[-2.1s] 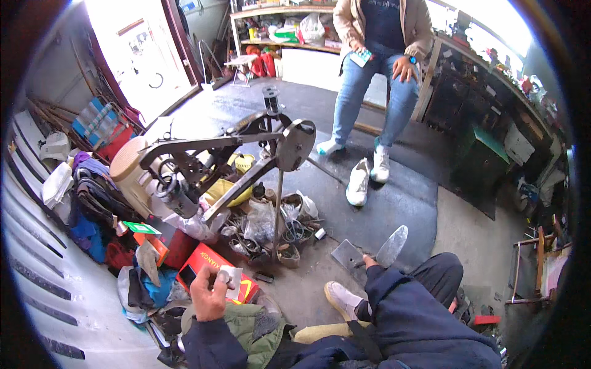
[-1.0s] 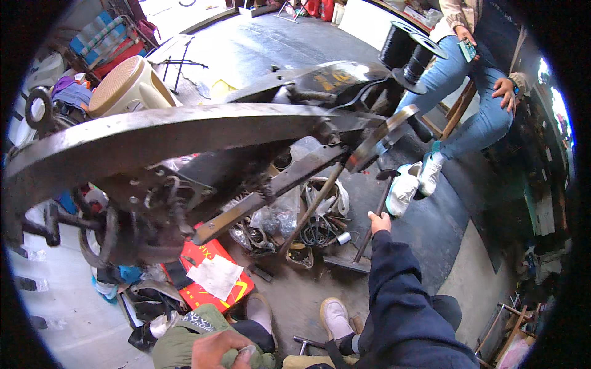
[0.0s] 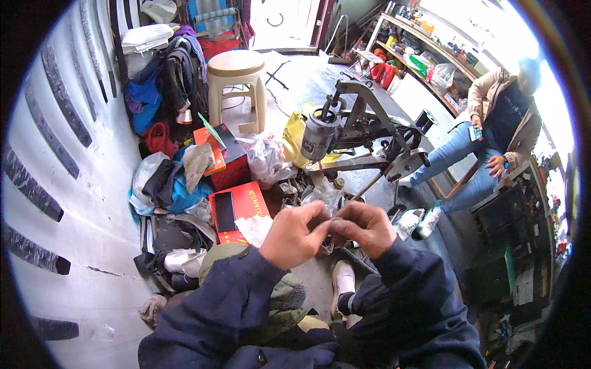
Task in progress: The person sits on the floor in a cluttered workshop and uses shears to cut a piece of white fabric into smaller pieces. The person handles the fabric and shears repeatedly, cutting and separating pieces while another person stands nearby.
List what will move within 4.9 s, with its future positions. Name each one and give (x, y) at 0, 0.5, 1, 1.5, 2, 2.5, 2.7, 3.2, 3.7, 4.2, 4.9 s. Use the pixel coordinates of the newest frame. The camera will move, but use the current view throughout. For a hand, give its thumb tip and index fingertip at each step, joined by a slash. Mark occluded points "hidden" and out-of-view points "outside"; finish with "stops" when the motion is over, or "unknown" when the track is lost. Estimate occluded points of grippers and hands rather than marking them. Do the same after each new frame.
small white fabric scrap: (331, 222) (344, 191) (341, 201) (369, 178) (358, 162) stops
left hand: (331, 224)/(326, 224) (336, 208)/(337, 207) (309, 196)/(305, 193) (312, 174)/(287, 148) (314, 180)/(304, 152) (322, 173)/(298, 148) (311, 172)/(298, 154) (302, 175)/(292, 164) (308, 171)/(302, 171) (319, 196)/(316, 192) (302, 171)/(298, 169)
right hand: (336, 225)/(335, 227) (344, 205)/(344, 208) (341, 204)/(338, 207) (365, 180)/(364, 181) (358, 166)/(361, 166) (364, 164)/(366, 165) (367, 165)/(367, 164) (347, 176)/(345, 175) (337, 177)/(334, 175) (322, 179)/(318, 180) (317, 181)/(313, 184)

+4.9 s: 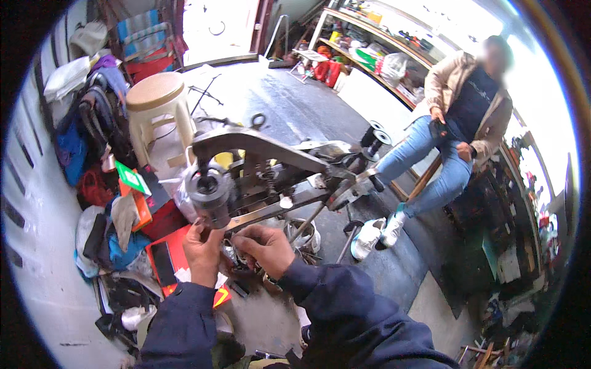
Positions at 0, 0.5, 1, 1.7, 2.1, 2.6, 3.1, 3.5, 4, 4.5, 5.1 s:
left hand: (221, 225)/(217, 222) (218, 243)/(219, 246) (177, 246)/(178, 253) (240, 249)/(242, 242) (241, 243)/(245, 236) (241, 245)/(243, 243) (235, 242)/(240, 243) (233, 242)/(237, 238) (233, 241)/(237, 235) (225, 234)/(231, 229) (232, 244)/(233, 242)
right hand: (236, 240)/(234, 242) (238, 237)/(235, 238) (240, 227)/(237, 230) (247, 246)/(246, 251) (249, 238)/(244, 245) (260, 222)/(259, 248) (248, 241)/(245, 238) (247, 242)/(247, 245) (241, 230)/(245, 236) (232, 218)/(236, 226) (237, 226)/(244, 241)

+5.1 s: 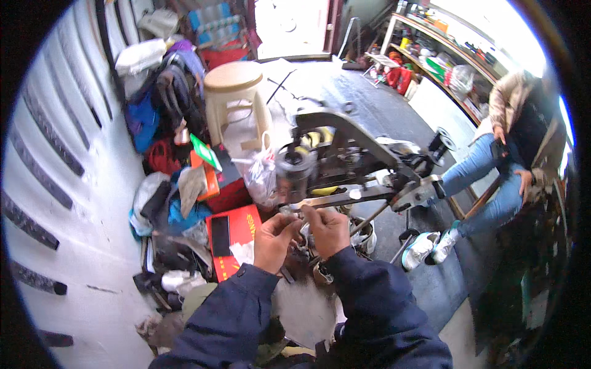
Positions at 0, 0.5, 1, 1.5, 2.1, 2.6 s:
left hand: (298, 224)/(299, 222) (289, 215)/(286, 213) (290, 213)/(289, 213) stops
right hand: (306, 208)/(309, 224) (340, 203)/(341, 193) (371, 192)/(381, 175) (375, 179)/(383, 165) (393, 176)/(397, 167) (391, 181)/(395, 173)

